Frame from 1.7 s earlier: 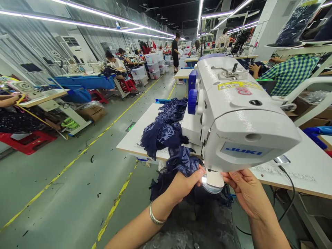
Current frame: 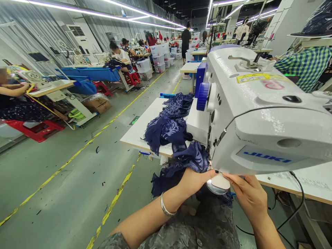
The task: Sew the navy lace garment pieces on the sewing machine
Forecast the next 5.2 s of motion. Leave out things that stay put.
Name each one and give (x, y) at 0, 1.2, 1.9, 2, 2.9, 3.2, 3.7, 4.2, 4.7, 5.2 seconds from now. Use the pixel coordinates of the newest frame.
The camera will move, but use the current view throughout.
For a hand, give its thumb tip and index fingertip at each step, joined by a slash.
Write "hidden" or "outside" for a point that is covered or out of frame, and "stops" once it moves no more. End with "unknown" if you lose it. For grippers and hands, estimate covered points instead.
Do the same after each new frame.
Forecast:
navy lace garment piece: (188, 168) (190, 194) (196, 196) (202, 199) (200, 180) (200, 180) (199, 181) (200, 181) (200, 181) (197, 185)
left hand: (218, 171)/(212, 165) (208, 198)/(208, 212) (204, 195)/(194, 208) (199, 189)/(189, 200) (212, 168)/(203, 171) (212, 167)/(204, 169) (211, 166)/(203, 170) (211, 167)/(206, 169) (212, 166)/(207, 167) (208, 167)/(205, 172)
right hand: (231, 179)/(227, 173) (208, 197)/(203, 196) (222, 209)/(218, 212) (229, 200)/(223, 207) (233, 173)/(230, 167) (233, 172)/(232, 169) (230, 173)/(227, 161) (230, 172)/(226, 164) (230, 172)/(227, 167) (231, 172)/(229, 170)

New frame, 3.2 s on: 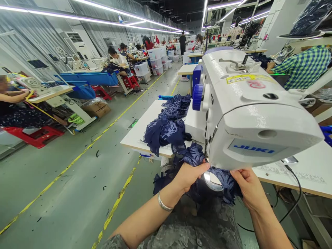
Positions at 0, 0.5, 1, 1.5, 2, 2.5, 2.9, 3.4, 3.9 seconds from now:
navy lace garment piece: (199, 178) (198, 179) (199, 179) (199, 180) (196, 183) (193, 185) (192, 181) (200, 192) (194, 190)
left hand: (210, 164)/(203, 168) (209, 163)/(201, 168) (209, 165)/(205, 167) (209, 164)/(206, 165) (205, 165)/(203, 170) (196, 171)/(195, 169) (195, 172)/(192, 170) (194, 176)/(194, 176) (187, 177)/(196, 184)
right hand: (230, 169)/(230, 166) (228, 170)/(225, 159) (228, 169)/(224, 162) (228, 169)/(225, 165) (228, 169)/(227, 167) (225, 171)/(222, 164) (226, 168)/(222, 158) (264, 191)/(268, 192) (233, 196)/(232, 192)

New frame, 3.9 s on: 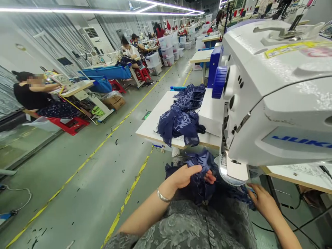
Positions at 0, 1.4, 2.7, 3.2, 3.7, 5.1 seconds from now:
navy lace garment piece: (206, 181) (212, 184) (215, 171) stops
left hand: (201, 167)/(210, 175) (219, 201)/(219, 177) (227, 157)/(219, 159) (231, 160)/(225, 157) stops
right hand: (248, 191)/(247, 187) (242, 205)/(235, 199) (268, 140)/(264, 143) unknown

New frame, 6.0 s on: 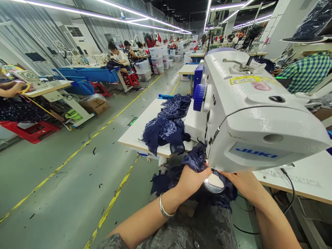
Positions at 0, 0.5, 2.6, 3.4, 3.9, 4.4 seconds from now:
navy lace garment piece: (198, 181) (200, 183) (198, 185) (191, 186) (191, 187) (187, 194)
left hand: (213, 168)/(207, 164) (211, 165)/(207, 160) (207, 164)/(203, 163) (183, 158)/(186, 156) (184, 163)/(183, 157) (171, 160)/(170, 154)
right hand: (220, 167)/(215, 161) (226, 171)/(221, 161) unknown

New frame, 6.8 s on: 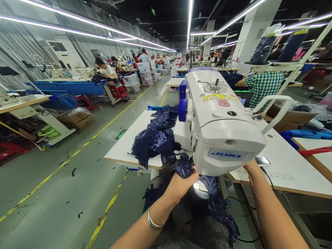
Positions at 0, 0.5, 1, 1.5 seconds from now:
left hand: (200, 173)/(198, 167) (201, 175)/(198, 172) (202, 176)/(198, 174) (204, 175)/(202, 173)
right hand: (229, 146)/(230, 148) (215, 179)/(212, 176) (216, 184)/(211, 179) (215, 182)/(209, 177)

